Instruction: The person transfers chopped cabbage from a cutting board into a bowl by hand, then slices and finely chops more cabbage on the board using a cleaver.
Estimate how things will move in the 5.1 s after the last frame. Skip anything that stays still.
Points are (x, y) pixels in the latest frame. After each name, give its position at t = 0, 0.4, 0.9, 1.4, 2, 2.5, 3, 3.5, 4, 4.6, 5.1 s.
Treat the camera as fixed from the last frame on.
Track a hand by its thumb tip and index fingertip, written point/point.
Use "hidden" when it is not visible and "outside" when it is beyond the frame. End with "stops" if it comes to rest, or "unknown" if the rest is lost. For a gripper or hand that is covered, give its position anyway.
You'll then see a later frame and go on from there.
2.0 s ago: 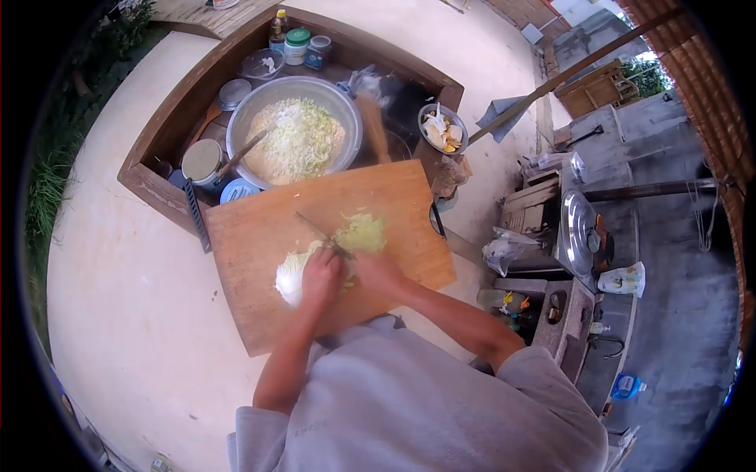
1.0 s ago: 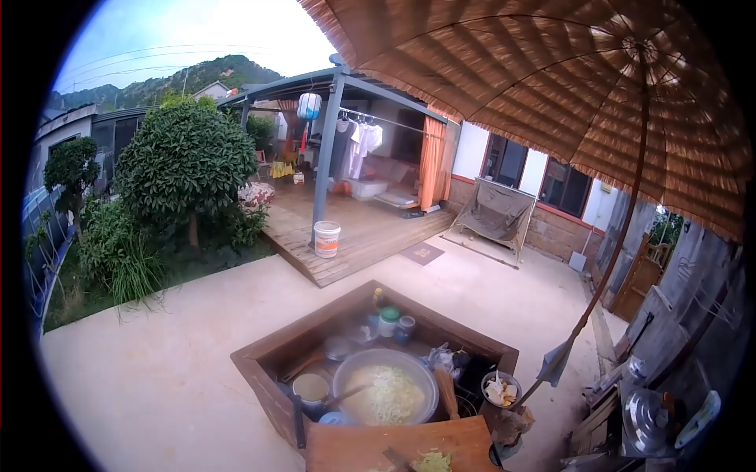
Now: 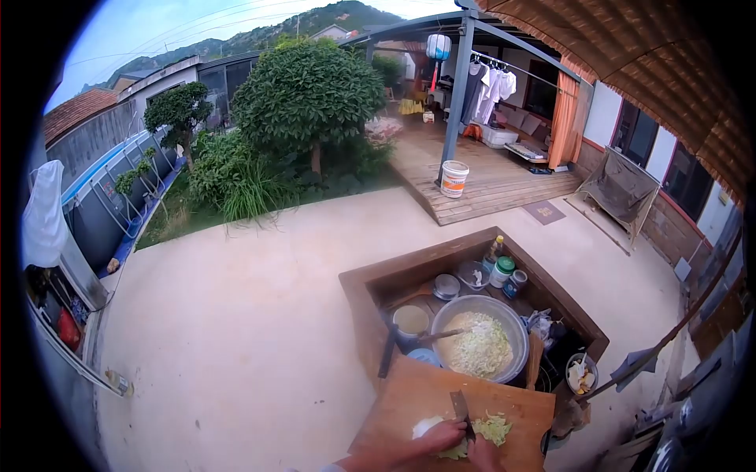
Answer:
steel cleaver: (462, 413) (466, 427) (469, 430) (468, 426) (468, 422) (467, 419) (461, 425) (454, 419) (453, 425) (449, 420) (452, 427)

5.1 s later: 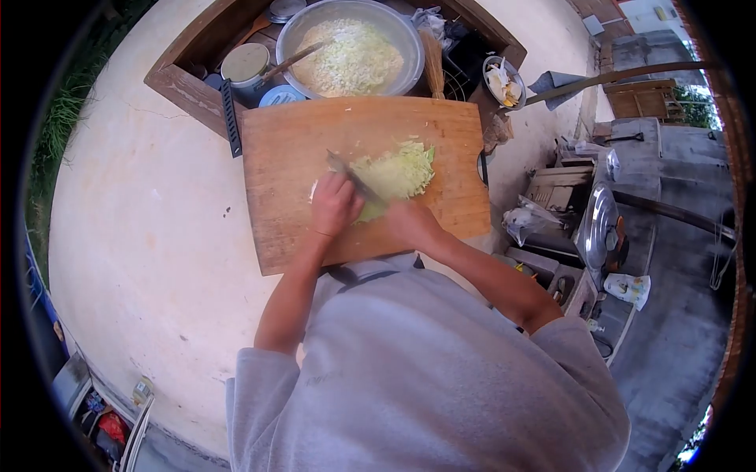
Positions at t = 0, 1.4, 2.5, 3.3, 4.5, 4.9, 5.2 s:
steel cleaver: (356, 181) (347, 170) (346, 189) (338, 180) (366, 188) (346, 172) (363, 191)
left hand: (353, 193)/(350, 192) (341, 198)/(342, 195) (339, 198)/(339, 191) (338, 197)/(336, 190) (348, 201)/(353, 190) stops
right hand: (386, 213)/(396, 211) (375, 207)/(383, 206) (378, 218)/(387, 217) (367, 212)/(376, 210) (404, 223)/(409, 223) (378, 206)/(383, 204) (399, 221)/(404, 221)

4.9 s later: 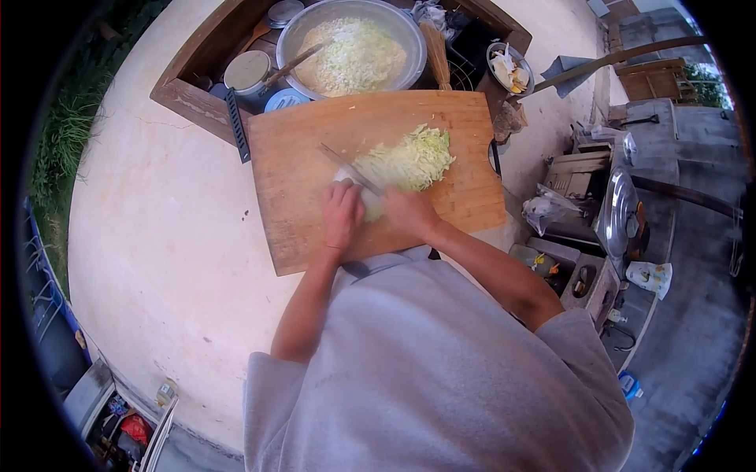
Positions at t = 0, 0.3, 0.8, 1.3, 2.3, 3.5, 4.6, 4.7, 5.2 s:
steel cleaver: (353, 170) (369, 187) (358, 176) (343, 170) (352, 185) (356, 194) (337, 177) (337, 179) (356, 198)
napa cabbage wedge: (357, 192) (358, 194) (355, 195) (353, 196) (351, 198) (349, 202) stops
left hand: (357, 199)/(359, 186) (357, 201)/(358, 187) (356, 199)/(357, 189) (355, 199)/(354, 191) (352, 198)/(352, 192) (349, 204)/(349, 196) (344, 202)/(343, 196) stops
right hand: (386, 202)/(391, 199) (406, 216)/(413, 216) (391, 209)/(399, 209) (375, 199)/(383, 198) (384, 214)/(393, 213) (394, 225)/(401, 224) (372, 206)/(380, 205) (371, 205)/(379, 204) (395, 224)/(403, 224)

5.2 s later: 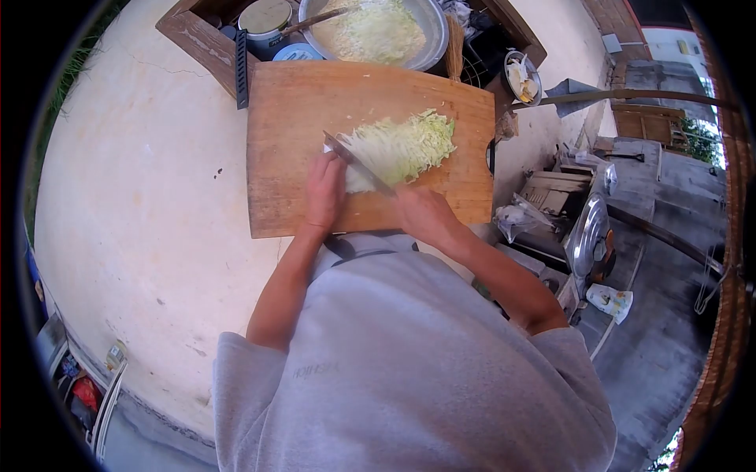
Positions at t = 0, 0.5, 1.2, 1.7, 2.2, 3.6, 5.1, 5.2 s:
steel cleaver: (359, 165) (348, 152) (337, 146) (357, 146) (361, 163) (371, 163) (321, 149) (319, 162)
napa cabbage wedge: (346, 170) (349, 172) (342, 167) (346, 173) (340, 175) (348, 179) (317, 173) (315, 175)
left hand: (341, 169)/(344, 161) (343, 168)/(344, 164) (340, 174)/(345, 165) (329, 158)/(325, 145) (326, 173)/(336, 165) (345, 193)/(349, 169) (309, 185)/(305, 177) (308, 185)/(304, 177)
right hand: (395, 200)/(403, 202) (373, 188)/(381, 188) (368, 182)/(375, 184) (379, 183)/(386, 186) (383, 200)/(385, 209) (397, 202)/(403, 205) (351, 195)/(360, 197) (350, 205)/(360, 207)

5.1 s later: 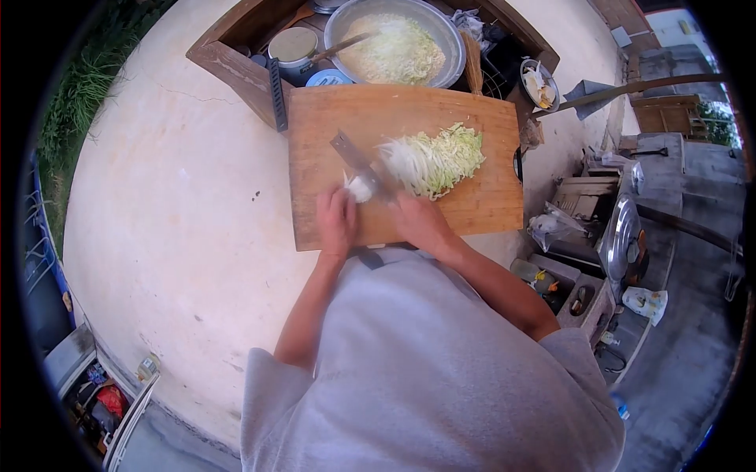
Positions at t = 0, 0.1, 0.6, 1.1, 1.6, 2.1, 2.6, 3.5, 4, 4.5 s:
steel cleaver: (361, 165) (360, 177) (357, 173) (385, 166) (385, 174) (391, 155) (570, 106) (586, 128) (581, 134) (565, 141)
napa cabbage wedge: (358, 188) (357, 189) (356, 189) (364, 183) (367, 181) (366, 169) (550, 97) (549, 93) (539, 87) (539, 87)
small cabbage scrap: hidden hidden hidden hidden hidden hidden hidden hidden (566, 68) (526, 123)
left hand: (351, 198)/(347, 191) (350, 199)/(347, 192) (350, 206)/(348, 194) (357, 202)/(354, 175) (371, 186)/(360, 167) (382, 166)/(366, 152) (557, 104)/(554, 89) (558, 84)/(556, 76) (568, 72)/(563, 67) (524, 114)/(523, 114)
right hand: (392, 206)/(400, 208) (391, 215)/(400, 216) (387, 212)/(395, 214) (400, 203)/(406, 205) (394, 213)/(402, 225) (406, 198)/(412, 206) (560, 128)/(558, 134) (581, 140)/(577, 142) (576, 148)/(573, 151) (569, 170)/(561, 167)

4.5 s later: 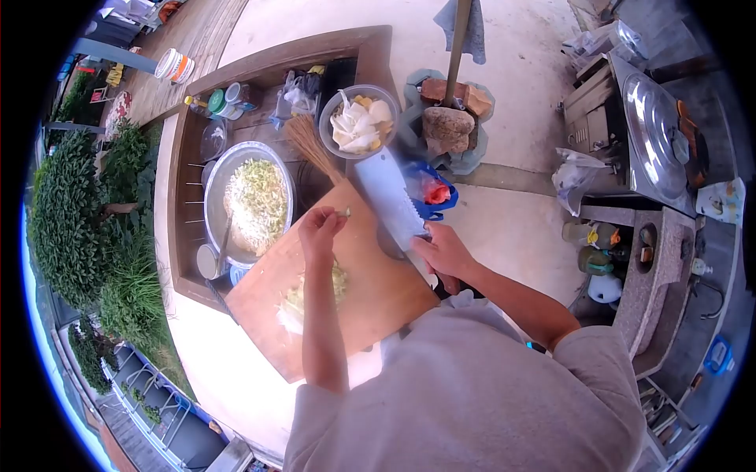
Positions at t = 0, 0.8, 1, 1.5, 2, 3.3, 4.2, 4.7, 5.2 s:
steel cleaver: (391, 198) (353, 256) (343, 248) (327, 235) (333, 258) (440, 203) (435, 192) stops
small cabbage scrap: (346, 212) (340, 242) (339, 237) (325, 239) (310, 242) hidden hidden hidden hidden
left hand: (333, 210)/(334, 208) (337, 242)/(338, 236) (337, 241)/(338, 235) (335, 244)/(338, 239) (309, 246)/(308, 238) (335, 132)/(326, 123) (340, 134)/(335, 115) (352, 140)/(339, 111) (346, 115)/(331, 96)
right hand: (414, 240)/(412, 234) (378, 288)/(385, 282) (372, 285)/(379, 279) (354, 263)/(360, 259) (352, 272)/(357, 268) (453, 246)/(458, 248) (451, 231)/(454, 232) stops

